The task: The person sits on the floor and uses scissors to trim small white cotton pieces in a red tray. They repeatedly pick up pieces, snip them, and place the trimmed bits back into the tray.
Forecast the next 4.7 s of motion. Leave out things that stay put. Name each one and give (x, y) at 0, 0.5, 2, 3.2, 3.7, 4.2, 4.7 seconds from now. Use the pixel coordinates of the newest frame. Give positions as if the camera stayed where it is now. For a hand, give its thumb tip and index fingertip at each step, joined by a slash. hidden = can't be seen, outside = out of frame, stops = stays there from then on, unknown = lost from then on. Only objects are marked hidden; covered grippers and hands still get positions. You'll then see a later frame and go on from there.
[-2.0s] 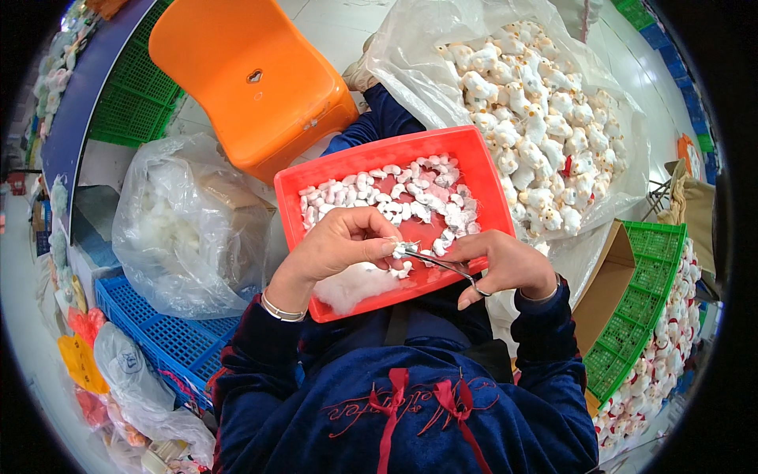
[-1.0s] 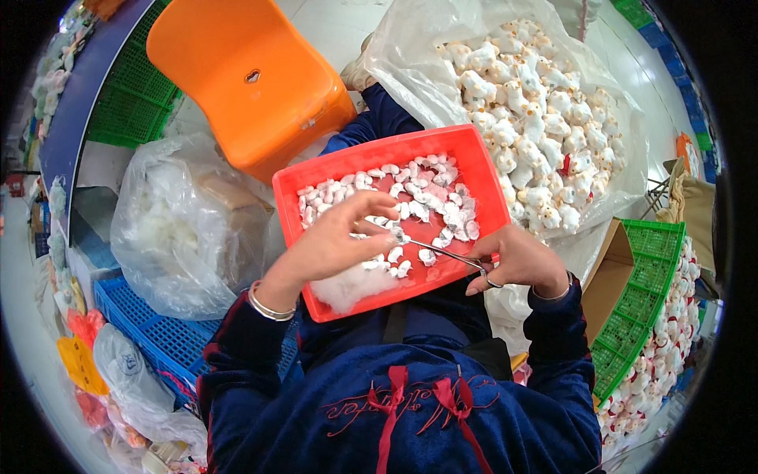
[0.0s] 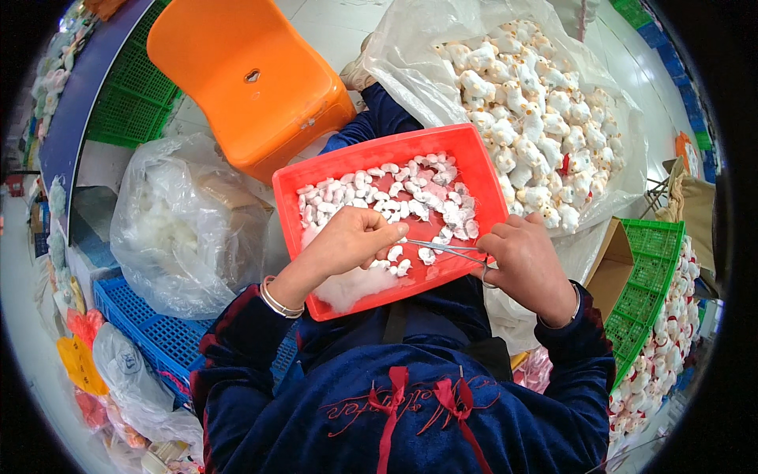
metal scissors: (450, 249) (443, 243) (433, 252) (452, 209) (428, 224) (417, 243) (448, 208)
small white fabric piece: (400, 239) (394, 223) (396, 224) (408, 226) (411, 234) (411, 244) (416, 250)
left hand: (402, 233)/(386, 250) (386, 211)/(391, 214) (387, 218)/(392, 219) (400, 227)/(401, 220) (405, 235)/(403, 235) (408, 242)/(404, 242) (411, 254)/(413, 245)
right hand: (484, 272)/(490, 258) (466, 273)/(471, 247) (449, 292)/(463, 276) (431, 251)/(437, 231) (422, 244)/(422, 226) (421, 258)/(418, 241) (421, 249)/(424, 245)

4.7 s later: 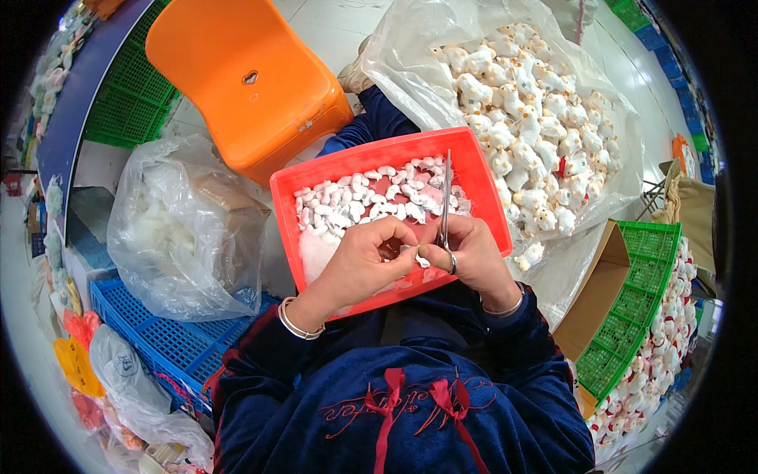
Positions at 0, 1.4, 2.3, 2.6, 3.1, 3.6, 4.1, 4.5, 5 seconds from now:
metal scissors: (445, 211) (444, 212) (435, 218) (435, 221) (434, 238) (449, 227) (429, 254) stops
small white fabric piece: (413, 252) (407, 252) (410, 257) (405, 257) (413, 251) (410, 238) (391, 225) stops
left hand: (409, 257)/(410, 247) (413, 262)/(410, 252) (406, 262)/(406, 257) (409, 267)/(409, 258) (410, 247)/(407, 252) (402, 237)/(409, 239) (379, 220)/(388, 223) stops
right hand: (418, 252)/(422, 248) (419, 253)/(420, 252) (418, 255)/(417, 254) (418, 261)/(418, 260) (421, 260)/(424, 252) (418, 253)/(419, 246) (443, 293)/(449, 265) (443, 294)/(452, 269) (442, 296)/(451, 274)

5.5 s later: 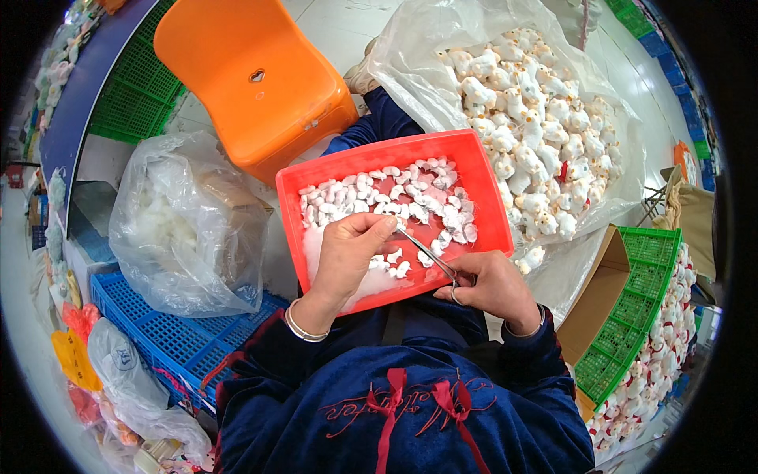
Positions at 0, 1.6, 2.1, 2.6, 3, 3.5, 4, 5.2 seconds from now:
metal scissors: (431, 256) (435, 272) (438, 276) (442, 271) (446, 276) (446, 257) (447, 266) (461, 277)
small white fabric piece: (396, 224) (396, 254) (396, 256) (403, 256) (400, 267) (405, 240) (399, 250) (412, 261)
left hand: (388, 221)/(395, 224) (386, 246)/(391, 249) (386, 254)/(391, 253) (402, 257)/(400, 257) (399, 277)/(405, 267) (404, 248)/(399, 240) (402, 259)/(402, 253) (406, 269)/(422, 262)
right hand: (441, 297)/(453, 280) (440, 315)/(438, 274) (439, 316)/(445, 291) (448, 304)/(464, 282) (458, 310)/(471, 288) (457, 293)/(476, 276) (467, 292)/(482, 277) (479, 309)/(496, 295)

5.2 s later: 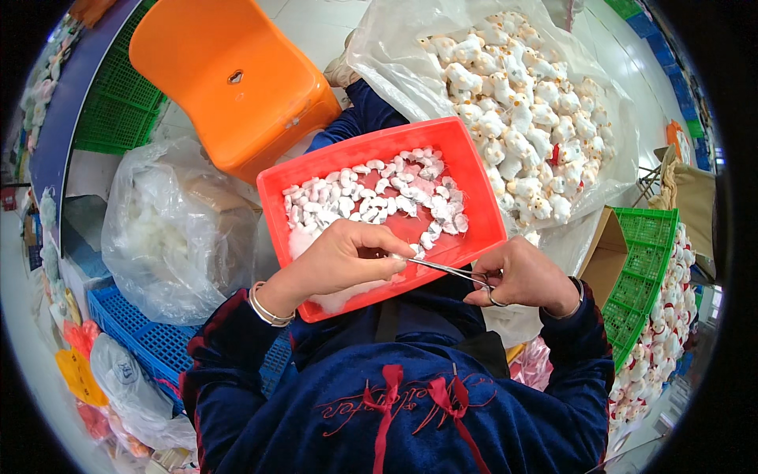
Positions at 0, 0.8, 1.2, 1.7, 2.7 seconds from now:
metal scissors: (452, 270) (452, 253) (451, 271) (454, 259) (456, 264)
small white fabric piece: (400, 257) (404, 237) (401, 275) (410, 251) (413, 248)
left hand: (395, 267)/(411, 258) (386, 235)/(402, 218) (394, 274)/(399, 279) (387, 257)/(372, 257) (399, 252)/(405, 250)
right hand: (473, 302)/(489, 287) (472, 278)/(486, 266) (482, 279)/(491, 266) (478, 279)/(489, 266) (473, 294)/(488, 283)

